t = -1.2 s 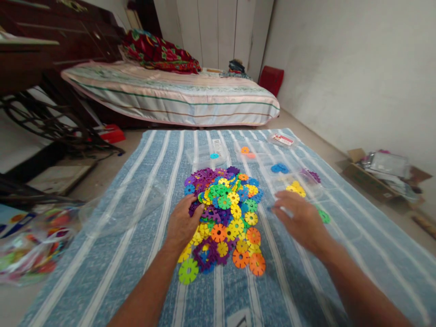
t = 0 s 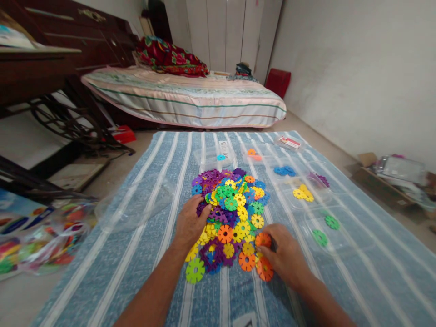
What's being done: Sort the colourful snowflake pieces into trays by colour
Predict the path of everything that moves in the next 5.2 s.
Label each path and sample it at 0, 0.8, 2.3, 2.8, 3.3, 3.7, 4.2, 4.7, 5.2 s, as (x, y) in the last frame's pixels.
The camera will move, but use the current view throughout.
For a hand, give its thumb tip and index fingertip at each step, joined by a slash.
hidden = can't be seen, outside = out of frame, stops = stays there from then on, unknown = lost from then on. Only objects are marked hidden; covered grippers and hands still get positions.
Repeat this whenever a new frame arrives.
orange snowflake disc: (263, 241) (257, 183) (261, 157) stops
purple notched piece: hidden hidden hidden hidden (248, 218) (259, 219) (264, 217) (261, 217) (264, 216)
purple square plate: hidden hidden hidden hidden hidden (221, 224) (221, 224) (244, 222) (256, 231)
left hand: (209, 206)/(206, 200) (209, 207)/(207, 201) (209, 207)/(206, 201) (224, 213)/(223, 207) (237, 220)/(236, 212) (223, 248)/(217, 220) (236, 258)/(225, 225) (251, 247)/(244, 224) (262, 258)/(257, 234)
right hand: (264, 244)/(262, 237) (259, 184)/(259, 189) (228, 233)/(226, 213) (248, 246)/(246, 227) (256, 229)/(251, 222) (260, 224)/(260, 225) (257, 219)/(264, 223) (257, 217)/(266, 225) (264, 213)/(269, 224)

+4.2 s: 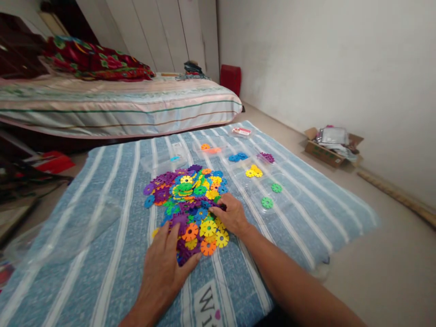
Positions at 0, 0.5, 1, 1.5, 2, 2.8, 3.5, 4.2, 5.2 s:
purple notched piece: (217, 205) (213, 206) (215, 204) (213, 207) (209, 211) (208, 211) (207, 209) (219, 198) (237, 178)
purple square plate: (179, 223) (197, 216) (206, 219) (209, 225) stops
left hand: (196, 250)/(180, 224) (207, 235)/(197, 217) (217, 241)/(209, 221) (219, 252)/(213, 229) (196, 239)/(192, 223) (170, 202)/(168, 197) (171, 190)/(170, 189) (163, 194)/(165, 194) (164, 195)/(166, 195)
right hand: (211, 209)/(218, 210) (209, 207)/(219, 211) (213, 201)/(221, 210) (216, 199)/(222, 209) (214, 204)/(220, 214) (214, 208)/(219, 217) (213, 206)/(216, 216) (220, 192)/(221, 204) (218, 214)/(220, 206)

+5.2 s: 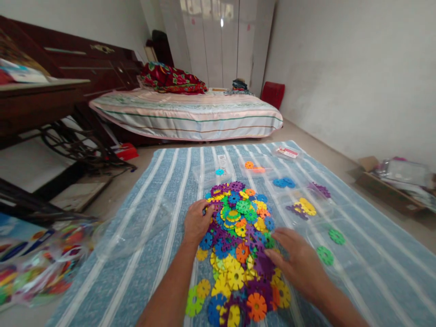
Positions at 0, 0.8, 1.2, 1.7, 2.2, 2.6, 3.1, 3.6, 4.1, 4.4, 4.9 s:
purple square plate: (266, 264) (324, 186) hidden hidden hidden hidden hidden hidden hidden hidden hidden
small dark blue snowflake: hidden (265, 254) (265, 254) (265, 254) (265, 254) (269, 255) (271, 256) (272, 256) (276, 257) (271, 257) (240, 282)
clear plastic tray: (133, 230) (133, 230) (133, 230) (133, 230) (133, 230) (133, 230) (133, 230) (133, 230) (137, 240) (153, 244) (158, 246)
left hand: (213, 206)/(212, 205) (212, 205)/(211, 204) (212, 205)/(211, 203) (212, 205)/(212, 205) (213, 205)/(212, 204) (213, 206)/(213, 205) (213, 206)/(213, 205) (198, 221)/(198, 213) (155, 252)/(157, 244) (173, 256)/(175, 246) (213, 288)/(214, 272)
right hand: (270, 249)/(271, 238) (325, 189)/(330, 190) (299, 209)/(299, 209) (299, 208)/(297, 207) (299, 209)/(298, 204) (269, 260)/(264, 250) (268, 262)/(266, 253) (271, 262)/(270, 254) (274, 261)/(276, 265) (272, 263)/(274, 266) (246, 278)/(243, 283)

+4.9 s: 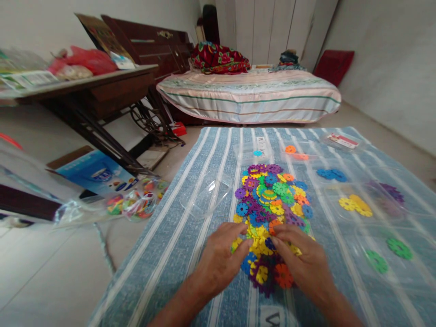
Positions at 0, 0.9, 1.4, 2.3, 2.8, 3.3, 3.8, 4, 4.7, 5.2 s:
small dark blue snowflake: (270, 243) (209, 204) stops
purple notched square frame: (262, 274) (262, 274) (262, 274) (271, 250) (384, 189) hidden hidden hidden hidden hidden
purple notched piece: hidden hidden hidden (292, 214) (292, 214) (292, 214) (285, 208) (282, 205) hidden hidden
left hand: (246, 238)/(248, 229) (205, 201)/(209, 205) (206, 198)/(209, 198) (266, 250)/(268, 255) (258, 221)/(258, 214) (249, 216)/(249, 209) (245, 213)/(244, 206) (244, 213)/(243, 205) stops
right hand: (276, 241)/(273, 245) (304, 233)/(298, 228) (306, 232)/(301, 226) (280, 255)/(276, 251) (394, 196)/(392, 195) (308, 214)/(304, 209) (273, 216)/(267, 216) (296, 213)/(290, 211) (310, 204)/(305, 204) (251, 203)/(247, 202)

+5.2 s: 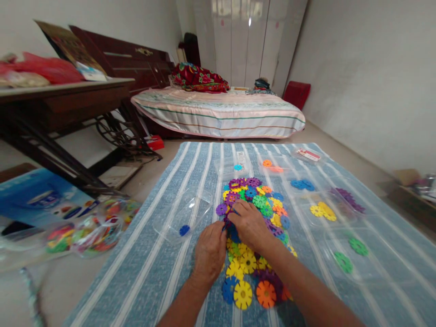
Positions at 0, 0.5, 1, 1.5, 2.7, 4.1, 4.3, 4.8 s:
purple perforated piece: (230, 218) (255, 218) (358, 185) hidden hidden hidden hidden hidden
purple notched piece: hidden (272, 228) (272, 228) (272, 228) (357, 191) hidden hidden hidden
purple notched plate: (268, 277) (268, 277) (268, 277) (268, 277) (268, 277) (272, 281) (292, 262) (346, 198)
left hand: (224, 233)/(227, 224) (221, 230)/(224, 223) (222, 229)/(224, 222) (223, 232)/(223, 223) (230, 233)/(230, 228) (234, 237)/(235, 231) stops
right hand: (234, 221)/(230, 220) (261, 221)/(254, 219) (358, 192)/(357, 189) (298, 224)/(294, 222) (356, 189)/(360, 192) (288, 288)/(285, 291) (304, 260)/(307, 266) (338, 198)/(340, 199)

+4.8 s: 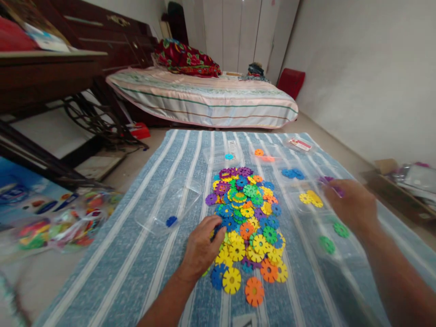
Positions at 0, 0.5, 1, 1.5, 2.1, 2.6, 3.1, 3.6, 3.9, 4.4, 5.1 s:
purple notched ring: hidden hidden (252, 257) (264, 235) (346, 174) hidden hidden hidden hidden hidden hidden
blue snowflake disc: hidden hidden hidden hidden hidden (262, 218) (263, 222) (242, 224) (223, 225) (276, 177) hidden
left hand: (222, 228)/(223, 225) (223, 229)/(225, 225) (223, 230)/(224, 225) (223, 230)/(224, 224) (223, 228)/(223, 223) (221, 228)/(223, 224) (210, 223)/(215, 216) (212, 224)/(211, 213) (218, 228)/(217, 211) (212, 224)/(214, 215) (203, 227)/(206, 221)
right hand: (324, 186)/(326, 188) (252, 265)/(245, 243) (251, 271)/(249, 244) (263, 252)/(258, 225) (336, 174)/(350, 169) (259, 221)/(256, 216) (258, 220)/(254, 218) (244, 226)/(237, 224) (226, 229)/(221, 227) (281, 177)/(279, 176) (273, 262)/(273, 237)

